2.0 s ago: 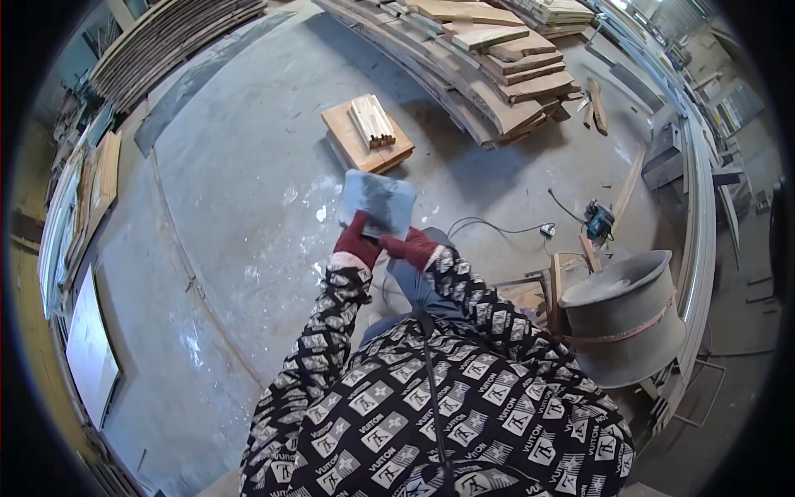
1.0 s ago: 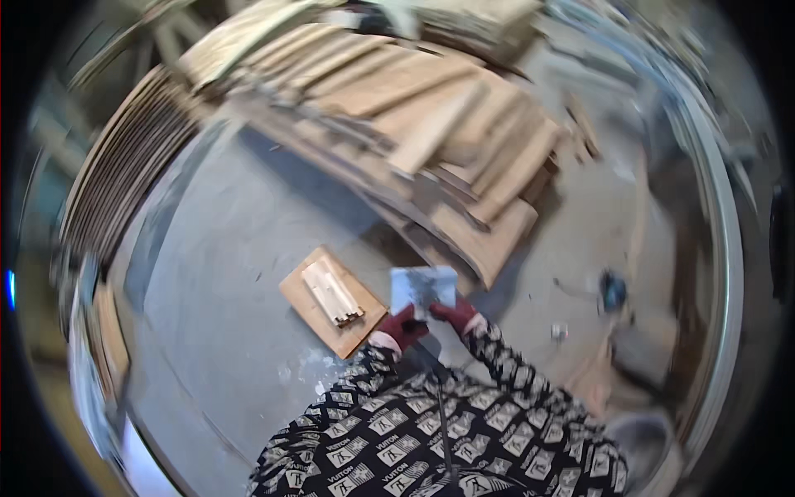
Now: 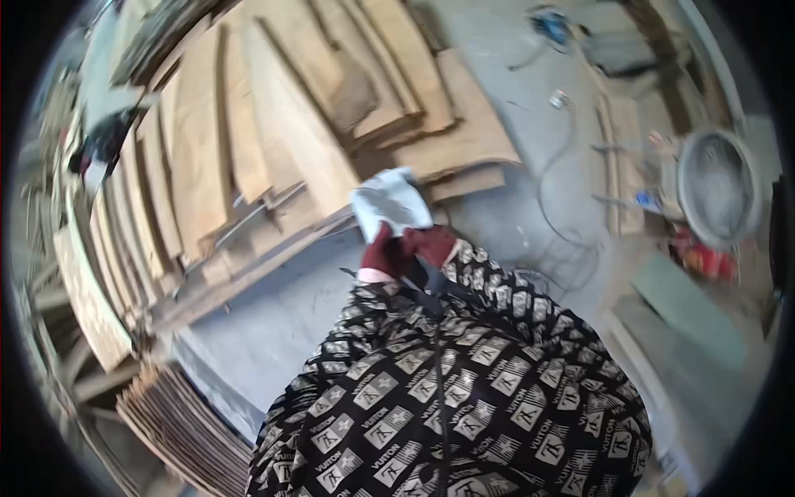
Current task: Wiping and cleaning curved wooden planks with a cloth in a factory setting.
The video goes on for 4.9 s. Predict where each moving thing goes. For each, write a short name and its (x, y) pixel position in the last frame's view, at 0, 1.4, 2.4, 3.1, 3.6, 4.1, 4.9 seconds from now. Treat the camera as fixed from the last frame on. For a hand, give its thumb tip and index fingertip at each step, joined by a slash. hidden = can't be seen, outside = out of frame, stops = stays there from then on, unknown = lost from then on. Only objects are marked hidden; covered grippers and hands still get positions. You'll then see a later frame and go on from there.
pale blue-grey sanding cloth: (390, 205) (488, 265) hidden hidden hidden (489, 245) (454, 197)
left hand: (381, 231)/(395, 224) (372, 323)/(376, 315) (411, 267)/(408, 259) (419, 270)/(414, 265) (416, 277)/(412, 275) (385, 240)/(387, 233) (381, 251)/(374, 241)
right hand: (402, 245)/(392, 239) (502, 266)/(506, 257) (464, 253)/(467, 253) (432, 228)/(435, 222) (434, 236)/(436, 229) (487, 251)/(492, 249) (448, 203)/(455, 186)

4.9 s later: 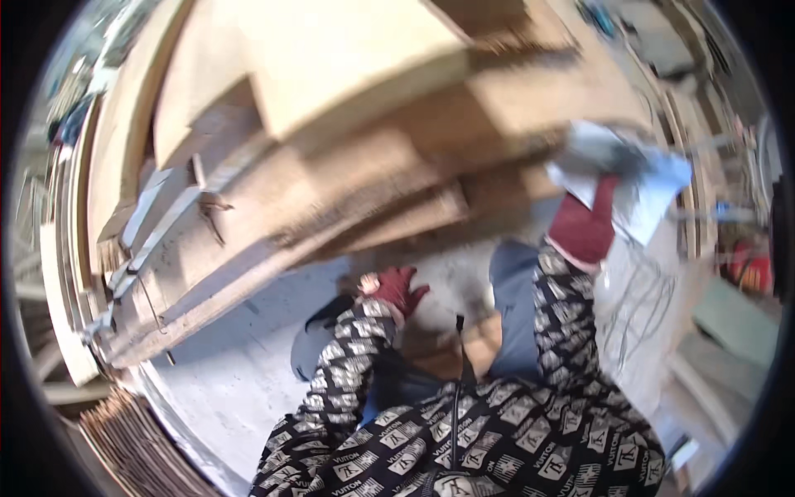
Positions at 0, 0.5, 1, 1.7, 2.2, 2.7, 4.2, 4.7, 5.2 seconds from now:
pale blue-grey sanding cloth: (621, 171) (612, 167) (582, 416) (421, 466) (467, 411) (499, 414) (498, 297) (578, 310) (586, 334)
low stool of stacked wooden boards: (453, 348) (453, 348) (453, 348) (453, 348) (453, 348) (495, 391) (470, 376) (479, 379) (484, 384)
left hand: (425, 289)/(411, 271) (416, 304)/(405, 290) (201, 296)/(229, 290) (330, 363)/(342, 340) (471, 394)/(468, 360) (455, 354)/(452, 339) (452, 371)/(437, 356) (469, 322)/(464, 310) (489, 327)/(488, 315)
right hand: (618, 180)/(615, 154) (598, 171)/(591, 160) (588, 415)/(586, 411) (420, 470)/(419, 472) (463, 416)/(475, 408) (496, 418)/(506, 413) (525, 309)/(527, 298) (574, 313)/(583, 311) (574, 332)/(577, 325)

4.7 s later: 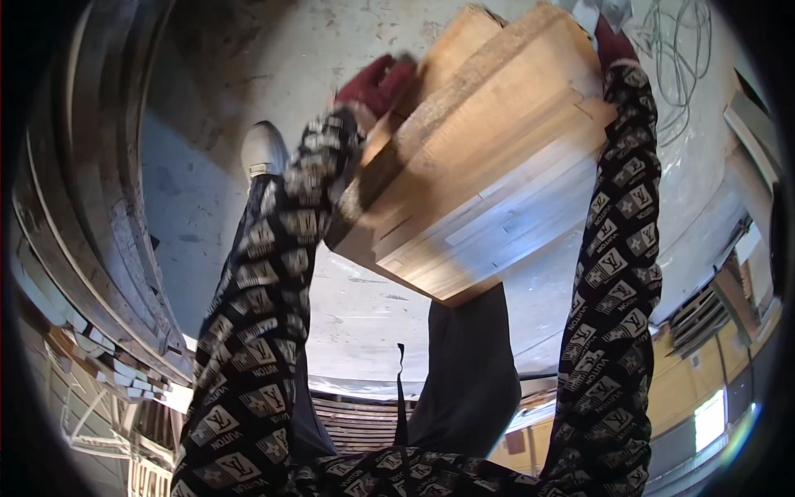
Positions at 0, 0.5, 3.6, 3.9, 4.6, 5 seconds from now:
pale blue-grey sanding cloth: (599, 12) (633, 50) hidden hidden hidden hidden
low stool of stacked wooden boards: (472, 168) (486, 173) (435, 106) stops
left hand: (408, 76)/(398, 64) (459, 73)/(450, 58) unknown
right hand: (595, 15)/(609, 17) (612, 47)/(611, 38) unknown

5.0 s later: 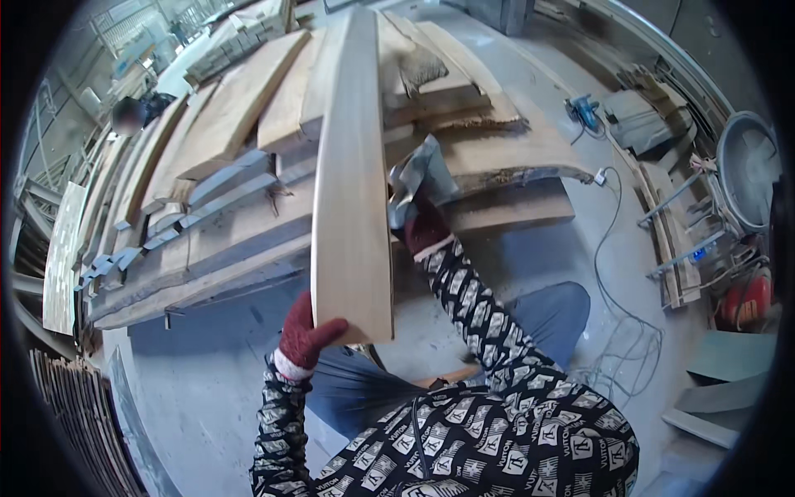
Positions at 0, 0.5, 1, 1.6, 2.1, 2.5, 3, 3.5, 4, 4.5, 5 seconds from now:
pale blue-grey sanding cloth: (420, 178) (495, 234) (451, 220) (528, 158) (370, 215) (473, 150) (351, 218) (408, 180) (469, 159) (360, 210) (302, 230)
long pale wooden plank: (352, 180) (438, 221) (422, 204) (426, 196) (423, 200) (403, 211) (409, 204) (404, 205) (384, 204) stops
left hand: (345, 325)/(336, 290) (357, 331)/(365, 300) (269, 242)/(306, 240) (307, 231)/(315, 239) (301, 236)/(300, 242) (303, 247)/(315, 250) (292, 237)/(303, 237) (292, 235)/(303, 234) (293, 229)/(301, 227) (284, 246)/(292, 244) (294, 244)/(290, 233)
right hand: (410, 212)/(410, 191) (483, 243)/(471, 227) (447, 233)/(440, 216) (519, 175)/(526, 170) (401, 222)/(386, 206) (484, 171)/(470, 153) (371, 226)/(359, 209) (419, 204)/(406, 183) (486, 180)/(470, 159) (382, 225)/(360, 209) (309, 243)/(304, 233)

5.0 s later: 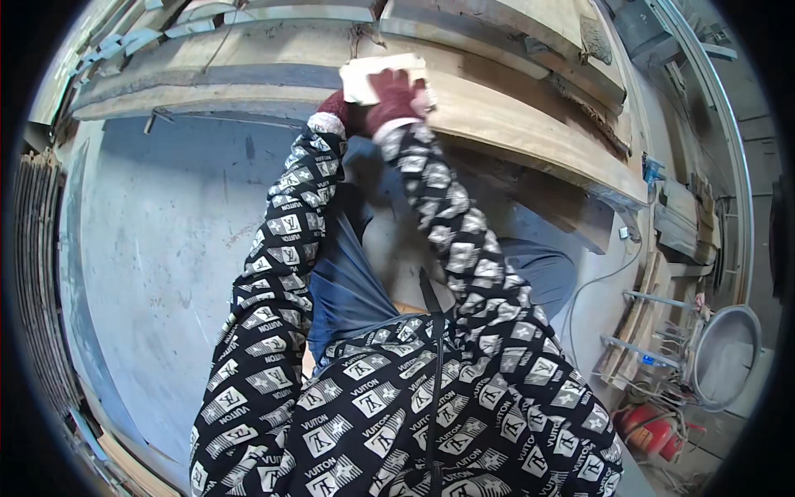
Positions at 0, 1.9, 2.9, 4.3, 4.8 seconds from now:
pale blue-grey sanding cloth: (383, 78) (640, 180) (411, 64) (472, 81) (603, 155)
long pale wooden plank: (497, 121) (500, 122) (508, 112) (521, 120) (497, 108)
left hand: (375, 87)/(371, 74) (333, 99)/(323, 60) (376, 38)/(395, 47) (357, 50)/(380, 61) (363, 51)/(374, 64)
right hand: (383, 96)/(382, 82) (631, 190)/(637, 184) (453, 78)/(457, 59) (477, 108)/(480, 84) (601, 173)/(604, 152)

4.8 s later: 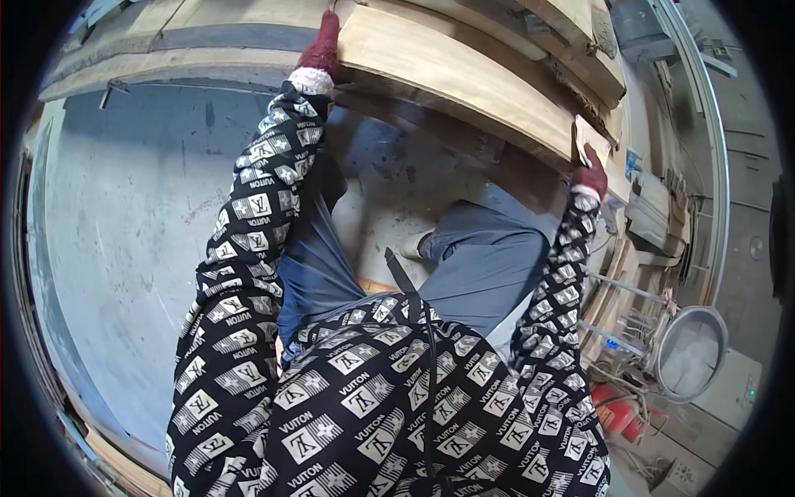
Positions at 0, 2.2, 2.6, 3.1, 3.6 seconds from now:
pale blue-grey sanding cloth: (586, 142) (559, 185) (582, 170) (437, 33) (596, 125)
long pale wooden plank: (478, 84) (501, 92) (516, 91) (533, 105) (509, 87)
left hand: (335, 18)/(346, 31) (359, 37)/(360, 21) (388, 50)/(382, 16) (380, 57)/(372, 22) (386, 50)/(377, 15)
right hand: (583, 160)/(588, 139) (568, 188)/(563, 176) (582, 183)/(595, 176) (438, 59)/(445, 51) (574, 149)/(586, 129)

